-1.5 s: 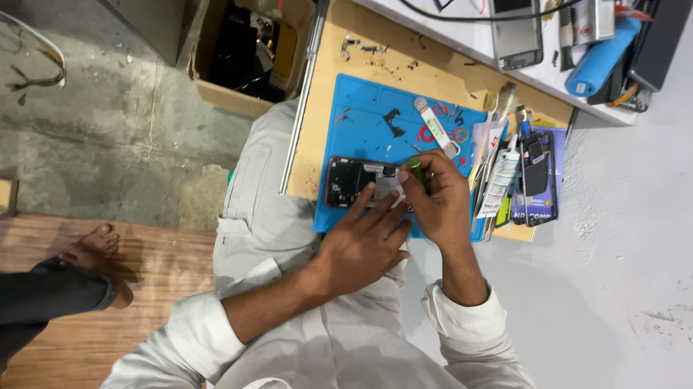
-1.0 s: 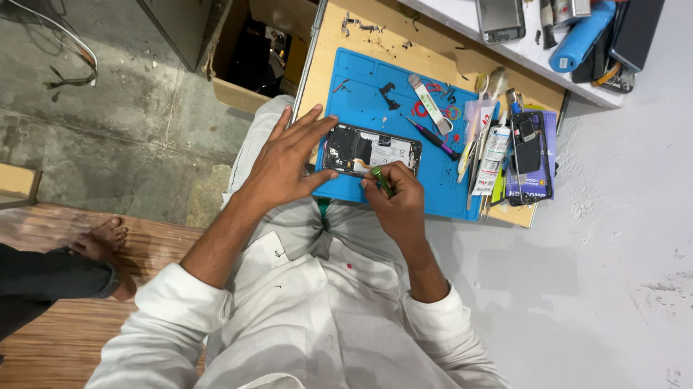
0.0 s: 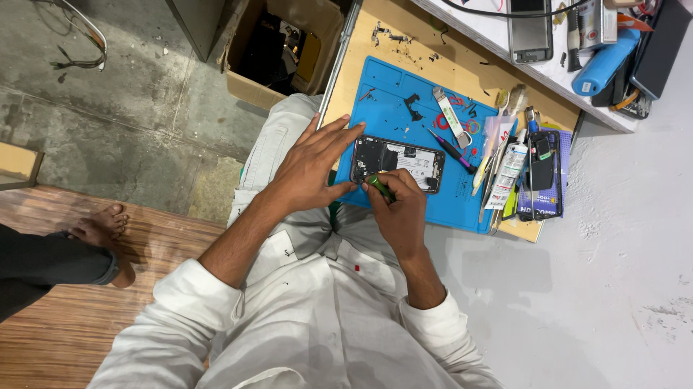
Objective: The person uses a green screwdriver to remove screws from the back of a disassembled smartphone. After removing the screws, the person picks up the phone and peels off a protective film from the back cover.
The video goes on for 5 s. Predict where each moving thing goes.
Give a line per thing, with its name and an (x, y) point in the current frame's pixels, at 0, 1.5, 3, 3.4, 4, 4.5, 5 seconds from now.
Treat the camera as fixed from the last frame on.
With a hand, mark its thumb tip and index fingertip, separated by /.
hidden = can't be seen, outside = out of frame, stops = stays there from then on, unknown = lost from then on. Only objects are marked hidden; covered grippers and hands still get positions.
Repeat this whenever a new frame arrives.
green screwdriver: (379, 187) (381, 172) (401, 182) (400, 180) (391, 177) (388, 180) (386, 184)
right hand: (366, 185)/(368, 180) (362, 176)/(371, 175) (389, 183)/(418, 185) (388, 182)/(415, 181) (379, 180)/(402, 174) (375, 181)/(401, 178) (373, 183)/(397, 182)

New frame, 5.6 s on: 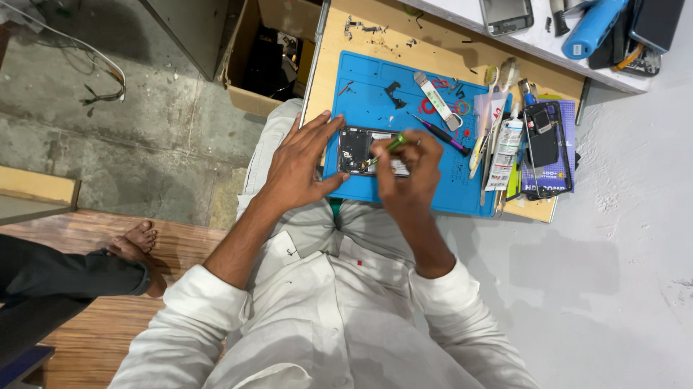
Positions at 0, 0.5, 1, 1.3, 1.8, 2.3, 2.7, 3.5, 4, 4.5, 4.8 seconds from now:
green screwdriver: (392, 146) (361, 91) (393, 95) (399, 132) (399, 126) (383, 117) (379, 119) (380, 118) (394, 84) (395, 108) (394, 109)
right hand: (382, 149)/(408, 132) (357, 98)/(357, 89) (387, 100)/(390, 100) (384, 141)/(388, 137) (379, 134)/(384, 133) (367, 129)/(371, 121) (367, 130)/(369, 122) (363, 129)/(365, 121) (393, 97)/(393, 65) (386, 114)/(414, 99) (384, 114)/(412, 101)

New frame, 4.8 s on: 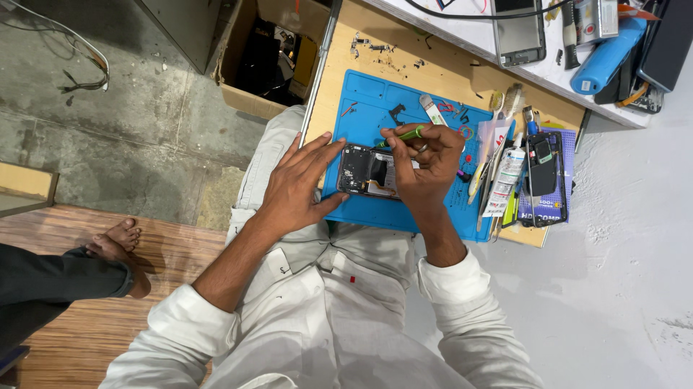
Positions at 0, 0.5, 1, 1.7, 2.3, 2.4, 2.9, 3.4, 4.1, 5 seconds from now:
green screwdriver: (404, 136) (390, 143) (392, 138) (395, 139) (384, 103) (371, 109) (361, 109) (373, 144) (363, 164) (352, 172)
right hand: (394, 140)/(423, 131) (384, 151)/(406, 140) (380, 147)/(406, 138) (379, 143)/(408, 133) (378, 109)/(379, 98) (364, 116)/(367, 107) (361, 114)/(364, 105) (364, 152)/(367, 145) (359, 172)/(358, 164) (353, 180)/(346, 169)

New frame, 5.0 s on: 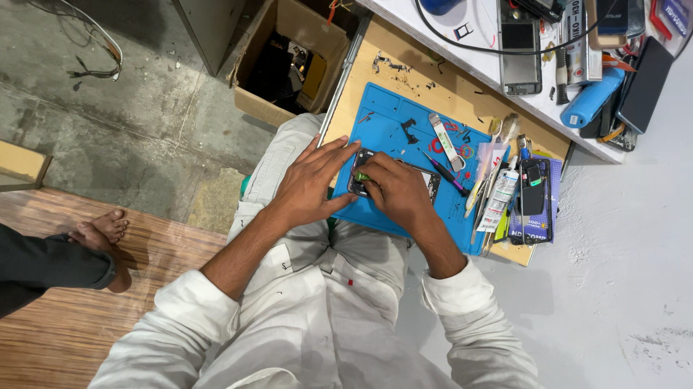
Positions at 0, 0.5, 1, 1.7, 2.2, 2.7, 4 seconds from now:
green screwdriver: (363, 177) (372, 160) (393, 163) (386, 166) (376, 166) (379, 164) (391, 121)
right hand: (363, 184)/(358, 174) (355, 173)/(363, 164) (385, 170)/(413, 156) (374, 170)/(398, 162) (368, 174)/(385, 164) (367, 172)/(389, 162) (386, 125)/(388, 118)

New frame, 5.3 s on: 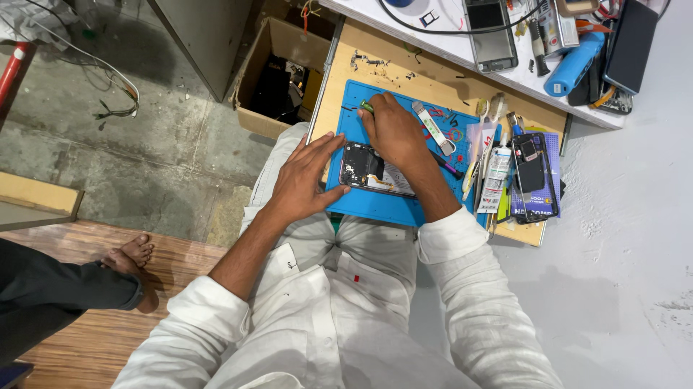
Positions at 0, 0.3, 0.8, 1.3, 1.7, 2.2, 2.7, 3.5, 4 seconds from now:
green screwdriver: (367, 107) (382, 106) (374, 157) (372, 144) (364, 140) (369, 137) (366, 133) (359, 131) (359, 131)
disassembled smartphone: (383, 171) (384, 170) (384, 166) (378, 164) (376, 158) (374, 156) (378, 168) stops
right hand: (363, 112)/(372, 110) (374, 112)/(383, 109) (365, 161)/(370, 156) (363, 149)/(365, 142) (357, 146)/(355, 137) (355, 145)/(355, 137) (352, 142)/(356, 138) (342, 145)/(352, 139) (343, 142)/(353, 139)

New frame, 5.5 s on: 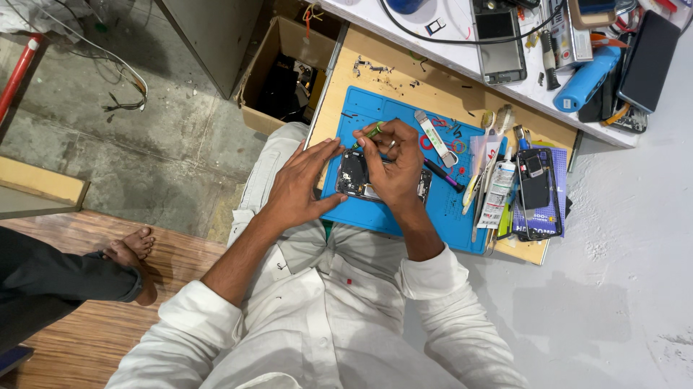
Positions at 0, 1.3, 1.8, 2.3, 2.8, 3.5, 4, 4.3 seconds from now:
green screwdriver: (371, 133) (361, 133) (370, 133) (369, 137) (392, 119) (356, 118) (400, 147) (390, 193)
right hand: (364, 141)/(383, 126) (355, 141)/(374, 124) (360, 141)/(384, 125) (353, 141)/(380, 124) (385, 122)/(384, 116) (367, 124)/(370, 121) (392, 151)/(399, 148) (371, 194)/(375, 191)

